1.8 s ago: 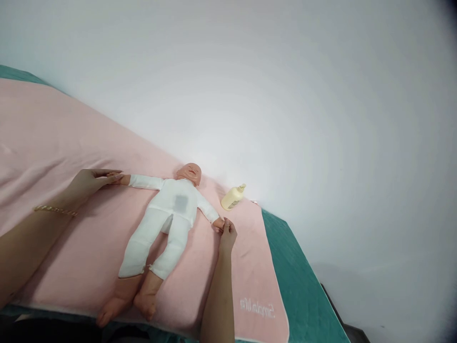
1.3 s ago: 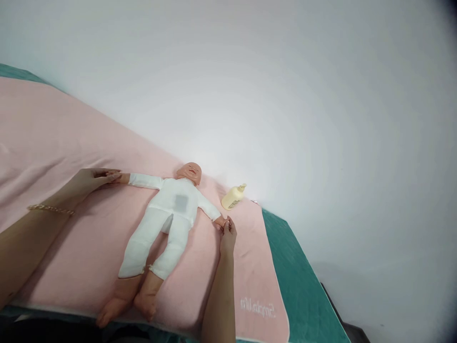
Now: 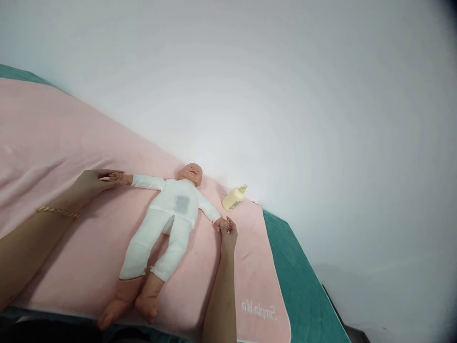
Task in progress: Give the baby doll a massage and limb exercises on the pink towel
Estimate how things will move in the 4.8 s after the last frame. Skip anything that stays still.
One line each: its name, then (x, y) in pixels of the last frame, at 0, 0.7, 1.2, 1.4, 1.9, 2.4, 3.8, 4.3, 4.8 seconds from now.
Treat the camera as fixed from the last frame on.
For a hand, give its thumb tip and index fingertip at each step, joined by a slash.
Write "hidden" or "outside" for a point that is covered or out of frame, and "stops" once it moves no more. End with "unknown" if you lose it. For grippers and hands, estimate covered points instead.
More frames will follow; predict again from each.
left hand: (126, 182)/(122, 175) (124, 175)/(122, 175) (126, 182)/(121, 175) (125, 183)/(121, 176) (125, 175)/(121, 176) (125, 174)/(121, 173) (98, 342)/(98, 281) (98, 312)/(106, 275) (113, 288)/(123, 266)

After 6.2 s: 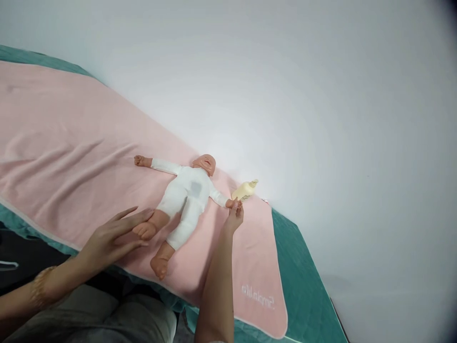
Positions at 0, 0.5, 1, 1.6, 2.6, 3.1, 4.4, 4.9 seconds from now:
left hand: (145, 238)/(153, 214) (120, 260)/(128, 235) (130, 246)/(135, 222) (180, 190)/(179, 175) (132, 253)/(144, 230) (130, 255)/(138, 230) (160, 207)/(163, 188) (122, 252)/(126, 224)
right hand: (237, 203)/(238, 201) (237, 209)/(234, 210) (233, 202)/(238, 199) (198, 195)/(196, 187) (237, 210)/(234, 212) unknown

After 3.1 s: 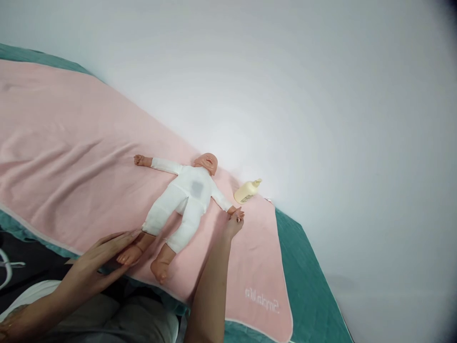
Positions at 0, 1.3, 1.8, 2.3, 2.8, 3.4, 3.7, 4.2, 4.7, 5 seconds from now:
left hand: (129, 259)/(137, 233) (160, 209)/(162, 189) (122, 255)/(125, 226) (123, 256)/(129, 228) (167, 210)/(163, 183) (174, 209)/(169, 182) (155, 227)/(156, 198) (129, 255)/(141, 232) (133, 248)/(142, 221) (158, 223)/(162, 200)

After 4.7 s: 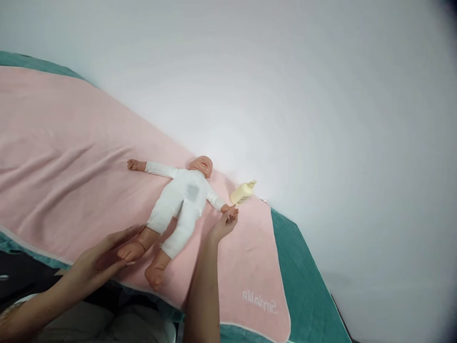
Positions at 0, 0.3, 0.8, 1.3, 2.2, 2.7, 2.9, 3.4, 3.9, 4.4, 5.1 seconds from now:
left hand: (126, 255)/(136, 227) (152, 228)/(156, 204) (175, 199)/(176, 182) (162, 213)/(165, 191) (117, 262)/(134, 233) (131, 238)/(139, 210) (148, 219)/(148, 193) (168, 205)/(166, 185) (135, 237)/(148, 210) (113, 259)/(131, 235) (124, 244)/(136, 219)

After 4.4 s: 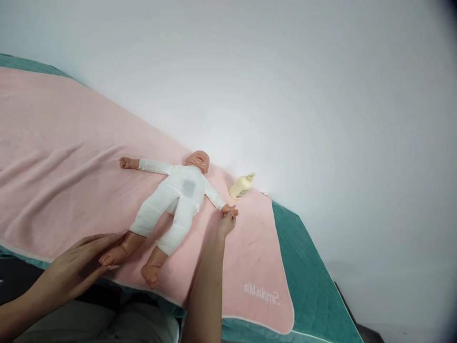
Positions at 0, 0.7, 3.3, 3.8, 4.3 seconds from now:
left hand: (108, 259)/(125, 234) (119, 244)/(130, 218) unknown

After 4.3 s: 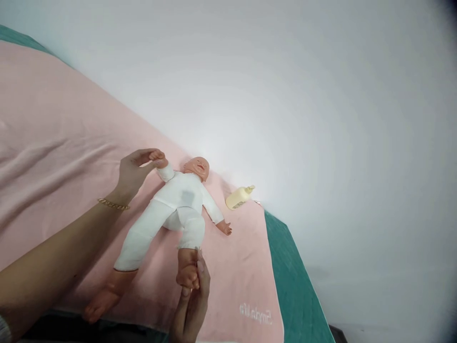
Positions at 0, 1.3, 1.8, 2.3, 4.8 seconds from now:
right hand: (189, 288)/(202, 261) (179, 295)/(198, 267) (165, 308)/(171, 290) (182, 288)/(191, 264) (184, 268)/(192, 246)

